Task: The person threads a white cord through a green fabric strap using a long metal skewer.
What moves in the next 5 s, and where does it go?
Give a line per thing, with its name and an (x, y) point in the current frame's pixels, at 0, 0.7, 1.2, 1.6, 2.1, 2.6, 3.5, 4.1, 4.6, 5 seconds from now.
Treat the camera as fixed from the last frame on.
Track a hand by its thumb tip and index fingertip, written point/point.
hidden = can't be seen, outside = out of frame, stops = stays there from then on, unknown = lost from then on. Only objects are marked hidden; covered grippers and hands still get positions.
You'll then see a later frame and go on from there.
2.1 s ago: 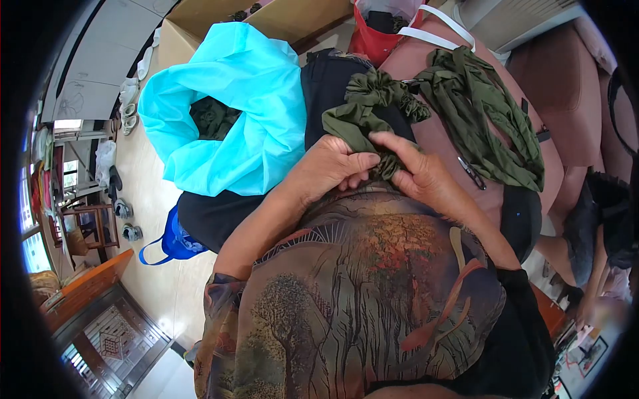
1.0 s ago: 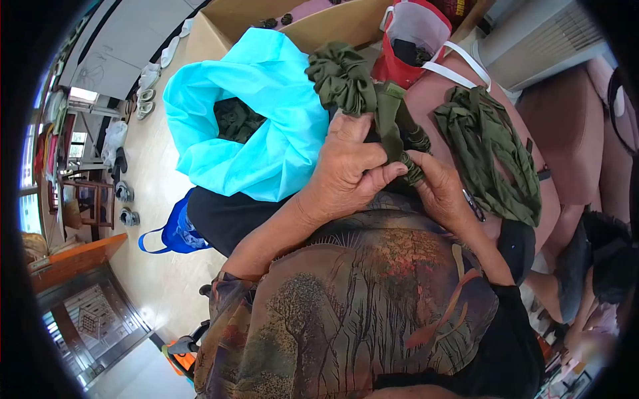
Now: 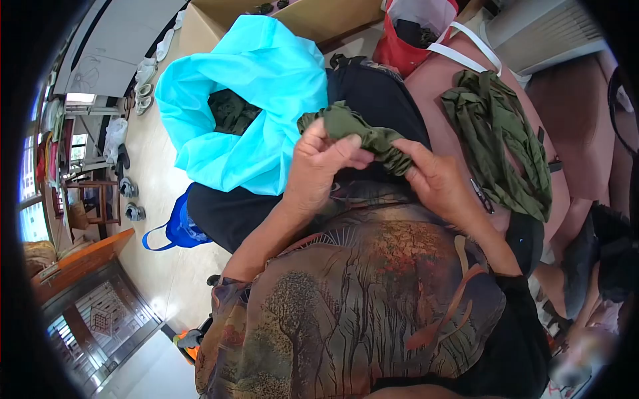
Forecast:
green fabric strap: (367, 138) (370, 133) (372, 134) (380, 136) (382, 130) (397, 151) (391, 150) (378, 137) (379, 135) (379, 124)
white cord: (316, 125) (315, 144) (317, 137) (318, 130) (321, 123) (326, 137) (322, 143) (319, 147) (332, 134) (325, 141)
left hand: (357, 143)/(347, 141) (337, 124)/(342, 100) (331, 110)/(342, 106) (340, 103)/(345, 105) (343, 92)/(347, 92) (395, 84)/(406, 68) (416, 107)/(412, 101) (366, 105)/(366, 100) (397, 116)/(392, 113) (370, 100)/(370, 93)
right hand: (405, 170)/(397, 143) (422, 134)/(415, 125) (422, 135)/(415, 126) (430, 130)/(418, 125) (441, 125)/(430, 120) (436, 135)/(423, 135) (415, 121)/(417, 98) (415, 122)/(414, 120) (397, 133)/(390, 107) (407, 124)/(398, 120)

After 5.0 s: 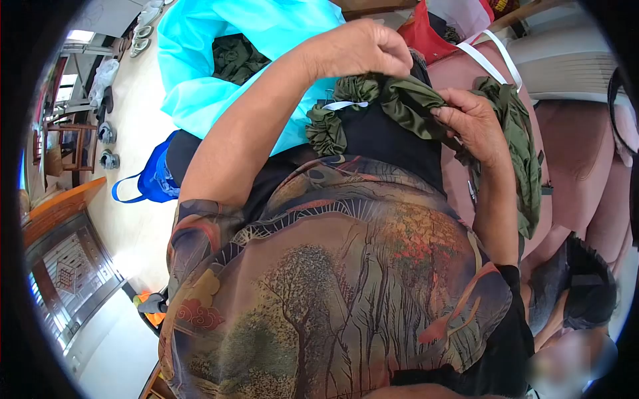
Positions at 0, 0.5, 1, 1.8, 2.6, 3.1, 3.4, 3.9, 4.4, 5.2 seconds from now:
green fabric strap: (407, 102) (407, 103) (406, 110) (409, 109) (407, 89) (398, 43) (369, 16) (393, 56) (366, 19) (403, 44)
left hand: (407, 75)/(405, 68) (408, 85)/(403, 81) (428, 87)/(427, 87) (372, 79)/(385, 81) (416, 97)/(409, 113) outside outside outside outside (400, 16)/(393, 35)
right hand: (437, 109)/(427, 103) (444, 120)/(436, 110) (436, 113)/(430, 93) (441, 130)/(431, 116) (413, 128)/(417, 125) (416, 94)/(429, 87) (420, 122)/(430, 101) (396, 10)/(373, 20) (420, 107)/(429, 99) (420, 94)/(414, 97)

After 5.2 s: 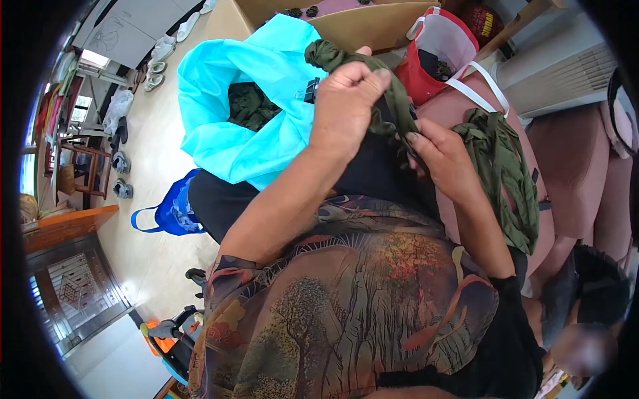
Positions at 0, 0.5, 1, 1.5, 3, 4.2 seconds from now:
green fabric strap: (391, 98) (402, 151) (402, 159) (412, 177) (423, 193) (423, 176)
white cord: hidden (344, 132) (341, 136) (314, 133) hidden (400, 154)
left hand: (387, 74)/(382, 91) (412, 164)/(415, 170) (404, 178)/(403, 182) (397, 164)/(404, 157) (443, 185)/(434, 185) (378, 148)/(387, 140)
right hand: (409, 139)/(405, 141) (424, 179)/(423, 166) (431, 185)/(429, 173) (436, 188)/(432, 174) (450, 198)/(448, 172) (455, 180)/(449, 171)

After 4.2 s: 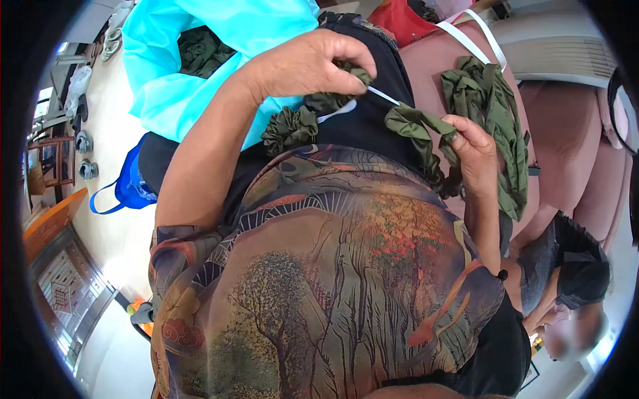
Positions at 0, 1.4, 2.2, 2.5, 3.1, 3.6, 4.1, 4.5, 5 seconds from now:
green fabric strap: (411, 125) (422, 113) (406, 117) (414, 125) (418, 112) (426, 95) (424, 85) stops
white cord: (382, 96) (363, 45) (367, 93) (379, 96) (379, 85) (385, 66) (381, 52) stops
left hand: (355, 86)/(367, 77) (287, 6)/(286, 4) (397, 113)/(391, 131) (398, 110)/(401, 119) (399, 93)/(408, 101) (406, 75)/(427, 79) (414, 74)/(422, 67) (409, 64)/(423, 59) (414, 81)/(423, 68)
right hand: (451, 133)/(442, 121) (457, 128)/(453, 116) (424, 137)/(421, 121) (426, 153)/(423, 134) (435, 141)/(431, 121) (433, 136)/(433, 112) (429, 133)/(437, 100) (427, 127)/(431, 95) (430, 126)/(437, 92)

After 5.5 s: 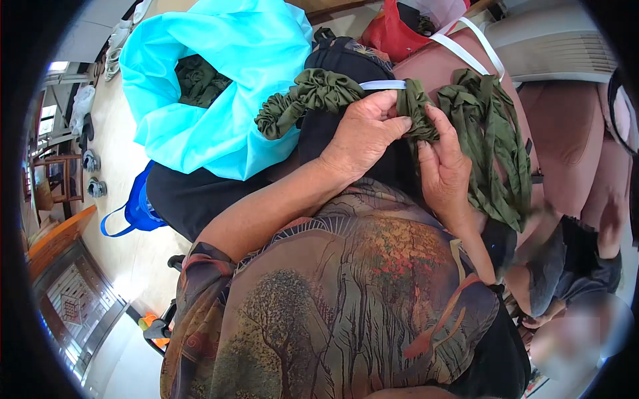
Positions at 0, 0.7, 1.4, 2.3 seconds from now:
left hand: (414, 121)/(423, 103) (410, 123)/(420, 105) (406, 121)/(415, 107) (403, 119)/(403, 93)
right hand: (423, 145)/(432, 108) (426, 144)/(422, 111) stops

